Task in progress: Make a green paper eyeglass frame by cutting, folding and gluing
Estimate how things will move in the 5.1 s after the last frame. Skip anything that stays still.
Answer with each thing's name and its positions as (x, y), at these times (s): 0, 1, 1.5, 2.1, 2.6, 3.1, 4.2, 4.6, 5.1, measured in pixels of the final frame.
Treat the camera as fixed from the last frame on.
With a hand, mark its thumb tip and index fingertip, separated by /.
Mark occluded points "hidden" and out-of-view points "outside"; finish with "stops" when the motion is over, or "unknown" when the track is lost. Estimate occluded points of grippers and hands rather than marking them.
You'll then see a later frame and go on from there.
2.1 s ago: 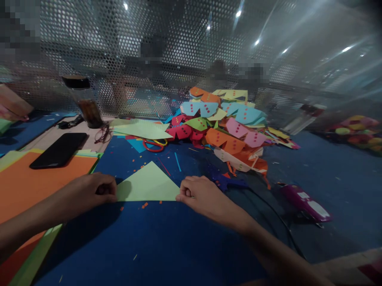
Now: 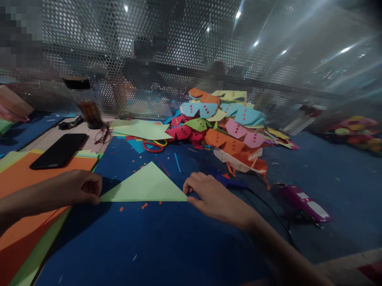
left hand: (98, 198)/(92, 199) (135, 198)/(127, 203) (136, 196)/(129, 199) (133, 199)/(146, 204) (131, 202)/(149, 204) (131, 203)/(146, 206) (131, 201)/(143, 206) (131, 201)/(140, 206) (125, 200)/(131, 205)
right hand: (189, 197)/(187, 196) (166, 198)/(171, 199) (164, 197)/(171, 198) (165, 197)/(164, 197) (165, 202)/(154, 201) (169, 203)/(165, 203) (181, 196)/(179, 198) (185, 197)/(184, 199) (185, 197)/(185, 199)

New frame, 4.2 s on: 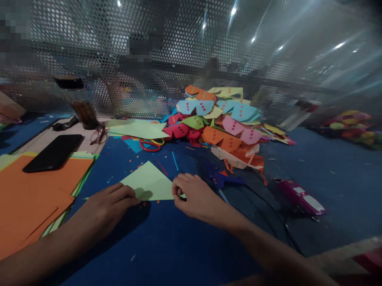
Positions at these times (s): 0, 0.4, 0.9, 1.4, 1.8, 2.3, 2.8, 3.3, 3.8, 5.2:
left hand: (128, 202)/(141, 206) (128, 202)/(138, 205) (122, 201)/(129, 206) (113, 197)/(119, 206) (109, 196)/(113, 204) (102, 196)/(106, 202) (97, 196)/(100, 202) (98, 196)/(100, 202) (95, 196)/(98, 203) (94, 196)/(98, 201)
right hand: (179, 195)/(177, 197) (183, 195)/(182, 197) (183, 195)/(183, 197) (184, 195)/(182, 197) (184, 195)/(182, 196) (184, 195)/(182, 197) (184, 195)/(182, 197) (190, 194)/(188, 196) (194, 194)/(191, 196) (172, 200)/(169, 196)

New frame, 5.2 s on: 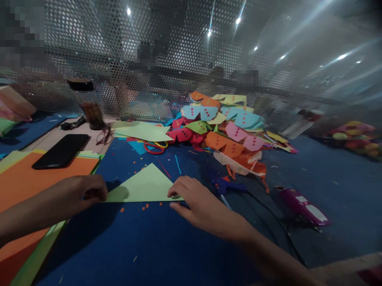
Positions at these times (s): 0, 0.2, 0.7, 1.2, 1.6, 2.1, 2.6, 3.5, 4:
left hand: (99, 196)/(101, 201) (106, 194)/(108, 199) (131, 200)/(134, 198) (132, 200)/(137, 199) (131, 199)/(135, 200) (130, 201)/(137, 201) (131, 202)/(134, 203) (132, 198)/(123, 204) (129, 196)/(118, 204)
right hand: (175, 203)/(171, 199) (169, 203)/(168, 200) (168, 197)/(169, 200) (164, 202)/(166, 199) (165, 201)/(166, 200) (164, 200)/(166, 199) (164, 201)/(166, 201) (165, 199)/(171, 199) (168, 196)/(174, 198)

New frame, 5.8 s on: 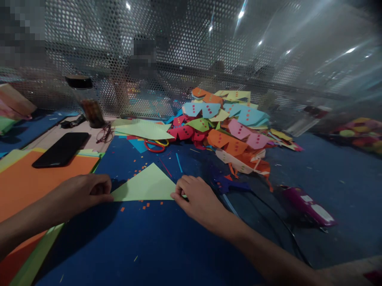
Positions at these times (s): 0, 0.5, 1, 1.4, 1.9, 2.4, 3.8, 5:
left hand: (113, 193)/(103, 197) (113, 194)/(104, 198) (114, 194)/(115, 201) (120, 198)/(121, 204) (127, 199)/(127, 202) (126, 204)/(135, 203) (122, 207)/(149, 201) (133, 200)/(133, 204)
right hand: (175, 191)/(179, 196) (179, 191)/(181, 196) (177, 195)/(173, 198) (175, 196)/(172, 198) (172, 200)/(172, 199) (174, 201)/(173, 202) (171, 203)/(165, 201) (173, 201)/(170, 201)

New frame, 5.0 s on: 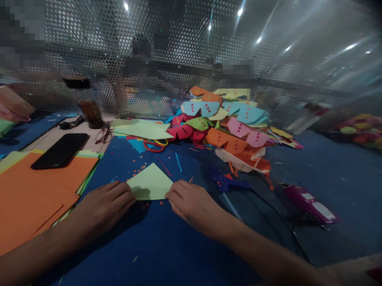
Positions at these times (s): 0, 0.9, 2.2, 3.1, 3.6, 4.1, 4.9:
left hand: (132, 201)/(133, 204) (133, 202)/(132, 207) (132, 196)/(126, 202) (124, 194)/(119, 199) (123, 193)/(119, 199) (123, 193)/(118, 199) (121, 197)/(124, 202)
right hand: (173, 201)/(170, 201) (171, 201)/(169, 201) (170, 197)/(172, 198) (174, 194)/(175, 196) (176, 192)/(178, 196) (178, 191)/(181, 196) (180, 197)/(175, 198)

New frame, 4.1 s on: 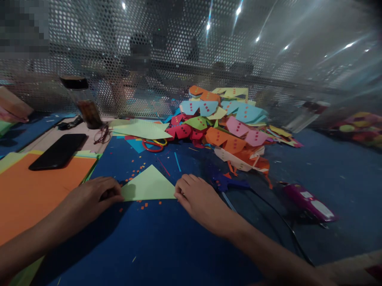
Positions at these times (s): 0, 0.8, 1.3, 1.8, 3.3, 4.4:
left hand: (121, 193)/(117, 199) (120, 197)/(123, 202) (117, 201)/(123, 206) (117, 197)/(120, 202) (120, 202)/(139, 200) (119, 204)/(146, 201)
right hand: (177, 191)/(180, 196) (179, 196)/(174, 198) (174, 198)/(174, 199) (175, 197)/(176, 199) (173, 200)/(161, 198) (173, 203)/(157, 199)

